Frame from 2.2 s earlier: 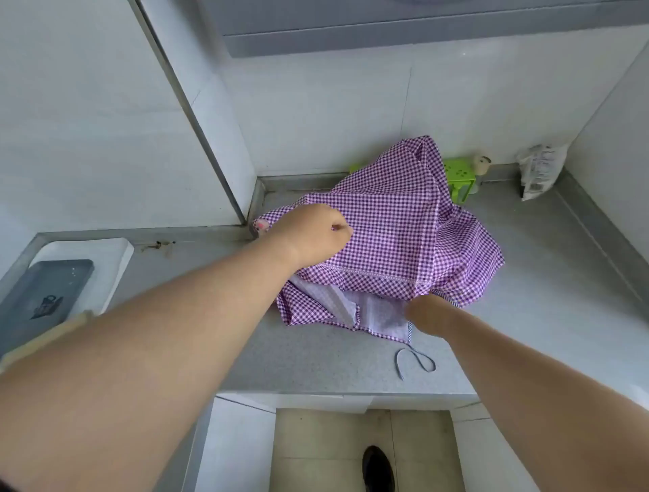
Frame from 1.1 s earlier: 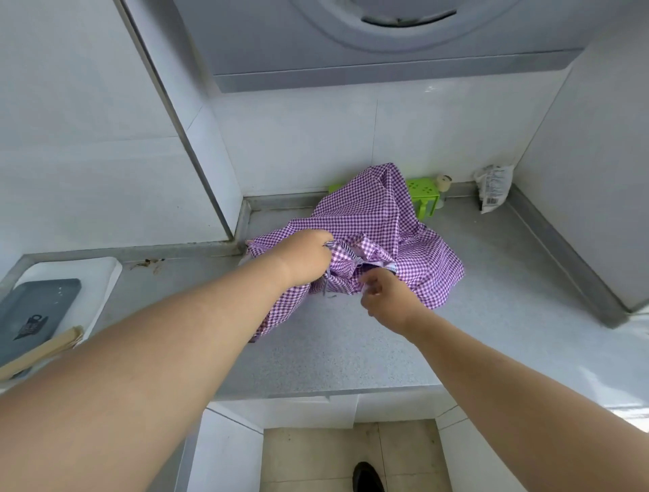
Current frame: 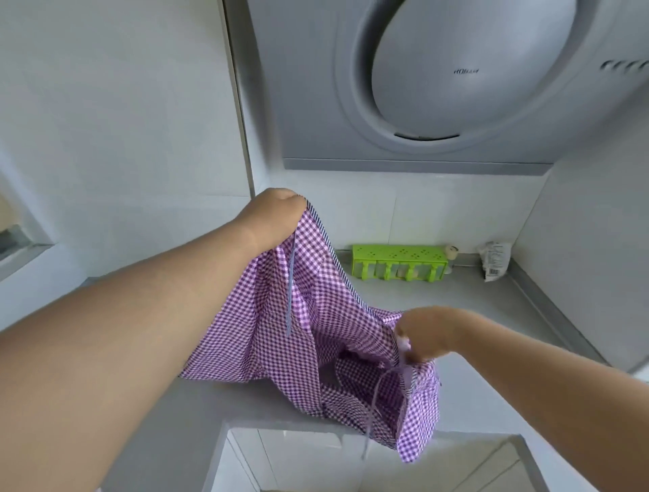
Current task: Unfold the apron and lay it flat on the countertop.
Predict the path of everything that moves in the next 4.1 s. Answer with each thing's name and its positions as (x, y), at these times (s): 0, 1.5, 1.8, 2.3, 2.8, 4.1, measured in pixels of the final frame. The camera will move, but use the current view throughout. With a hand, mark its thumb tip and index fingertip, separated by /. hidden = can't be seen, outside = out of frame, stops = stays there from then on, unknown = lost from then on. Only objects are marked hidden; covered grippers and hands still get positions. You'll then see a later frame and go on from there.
purple checkered apron: (319, 330) (311, 327) (321, 312) (320, 329) (314, 340) (439, 324)
left hand: (297, 202)/(294, 215) (251, 180)/(264, 199) (280, 195)/(286, 219) (347, 212)/(351, 208) (344, 176)/(344, 201) (398, 220)/(392, 239)
right hand: (406, 349)/(406, 342) (432, 288)/(431, 295) (486, 209)/(476, 209) (380, 200)/(361, 204) (352, 206)/(365, 228) (499, 93)/(476, 88)

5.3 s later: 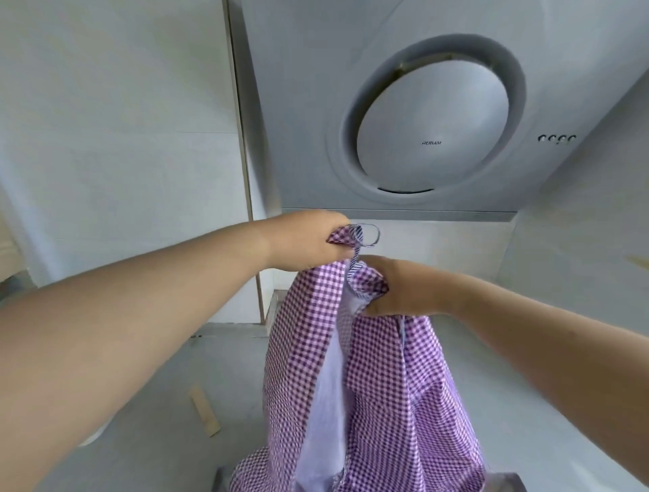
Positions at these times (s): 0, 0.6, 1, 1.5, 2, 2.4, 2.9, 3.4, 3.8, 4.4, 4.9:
purple checkered apron: (365, 380) (358, 368) (360, 366) (342, 377) (301, 401) (314, 438) outside (428, 489) outside (391, 381) (425, 491)
left hand: (358, 249)/(344, 253) (316, 272)/(331, 256) (358, 283)/(353, 256) (352, 267)/(348, 265) (300, 261)/(302, 256) (311, 297)/(320, 288) (325, 324)/(319, 337) (349, 326)/(338, 329) (331, 391)/(329, 386) (293, 211)/(286, 212) (308, 459)/(304, 447)
right hand: (362, 314)/(349, 265) (407, 264)/(400, 261) (366, 284)/(371, 261) (346, 284)/(347, 275) (384, 401)/(373, 386) (381, 357)/(400, 298) (429, 397)/(441, 359) (526, 324)/(511, 315) (497, 444)/(496, 444) (552, 230)/(537, 218) (490, 486)/(488, 486)

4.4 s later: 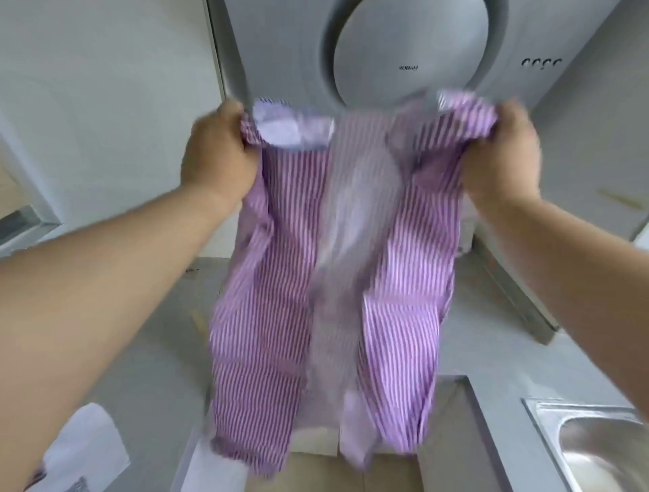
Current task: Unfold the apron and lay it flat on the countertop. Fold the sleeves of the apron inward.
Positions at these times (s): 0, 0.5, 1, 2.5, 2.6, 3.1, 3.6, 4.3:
purple checkered apron: (340, 279) (366, 364) (339, 354) (348, 306) (344, 300) (345, 304) (353, 323) (358, 318)
left hand: (251, 126)/(246, 129) (272, 339)/(269, 331) (296, 279)/(276, 273) (303, 203)/(300, 214) (300, 204)/(298, 213) (308, 222)/(304, 233) (327, 277)/(320, 262) (342, 324)/(348, 298)
right hand: (489, 144)/(480, 133) (420, 362)/(421, 365) (409, 256)/(407, 261) (398, 228)/(403, 236) (400, 226)/(402, 231) (389, 244)/(391, 250) (371, 274)/(381, 268) (414, 305)/(414, 303)

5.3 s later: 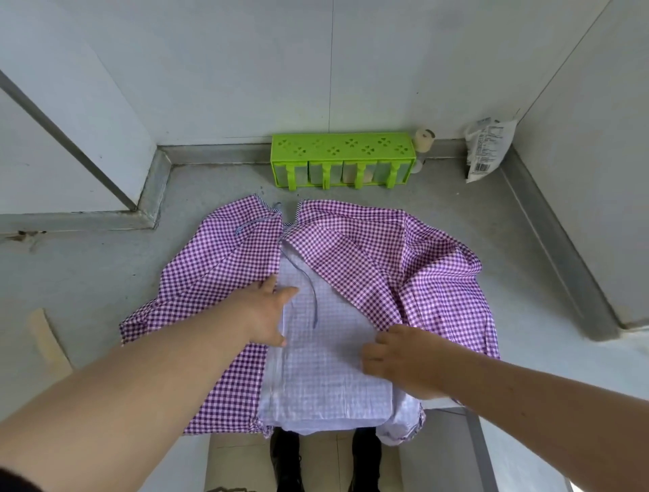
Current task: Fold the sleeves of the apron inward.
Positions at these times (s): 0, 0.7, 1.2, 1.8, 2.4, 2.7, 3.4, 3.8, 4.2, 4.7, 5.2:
purple checkered apron: (324, 309) (319, 306) (321, 312) (318, 297) (323, 316) (324, 320) (322, 332) (321, 330) (318, 334) (318, 325) (327, 305)
left hand: (287, 342)/(295, 281) (281, 347)/(287, 284) (286, 342)/(292, 294) (351, 345)/(381, 334) (393, 379)/(374, 380) (390, 381)/(378, 392) (343, 406)/(341, 402) (307, 407)/(317, 415) (286, 402)/(292, 404) (317, 364)/(313, 375) (324, 317)/(324, 322)
right hand: (401, 379)/(373, 370) (390, 363)/(380, 361) (375, 339)/(371, 325) (378, 368)/(383, 332) (398, 398)/(396, 340) (369, 423)/(396, 346) (375, 404)/(395, 343) (399, 389)/(400, 348) (422, 388)/(404, 374) (371, 368)/(367, 341) (368, 364)/(353, 309)

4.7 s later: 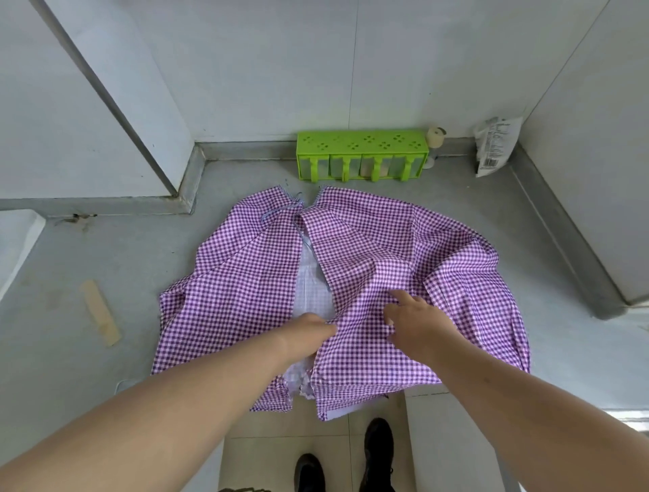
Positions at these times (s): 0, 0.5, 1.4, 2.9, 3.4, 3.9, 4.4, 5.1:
purple checkered apron: (340, 294) (347, 280) (330, 290) (321, 292) (326, 288) (323, 276) (314, 278) (313, 272)
left hand: (340, 326)/(335, 339) (345, 290)/(344, 295) (284, 335)/(285, 297) (227, 345)/(227, 317) (226, 348)/(226, 322) (205, 301)/(205, 286) (187, 270)/(193, 260) (236, 266)/(242, 274)
right hand: (388, 335)/(384, 313) (385, 333)/(371, 284) (353, 370)/(334, 319) (302, 335)/(309, 337) (314, 351)/(318, 314) (300, 302)/(282, 270) (287, 308)/(278, 259) (290, 304)/(278, 259)

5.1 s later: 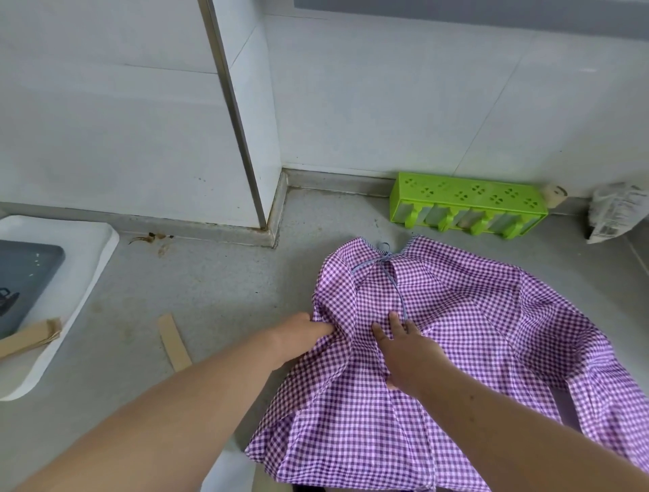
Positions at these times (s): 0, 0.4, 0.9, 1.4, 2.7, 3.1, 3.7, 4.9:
purple checkered apron: (426, 345) (429, 342) (406, 342) (399, 348) (357, 349) (356, 347) (361, 350) (393, 358)
left hand: (339, 326)/(337, 332) (292, 275)/(312, 289) (245, 281)/(236, 296) (286, 324)/(272, 343) (173, 325)/(172, 341) (141, 353)/(115, 367) (223, 405)/(236, 363) (277, 393)/(273, 409)
right hand: (389, 374)/(375, 316) (391, 374)/(376, 317) (387, 376)/(377, 317) (320, 358)/(336, 299) (315, 359)/(334, 291) (315, 359)/(334, 291) (308, 347)/(333, 289) (369, 409)/(362, 355)

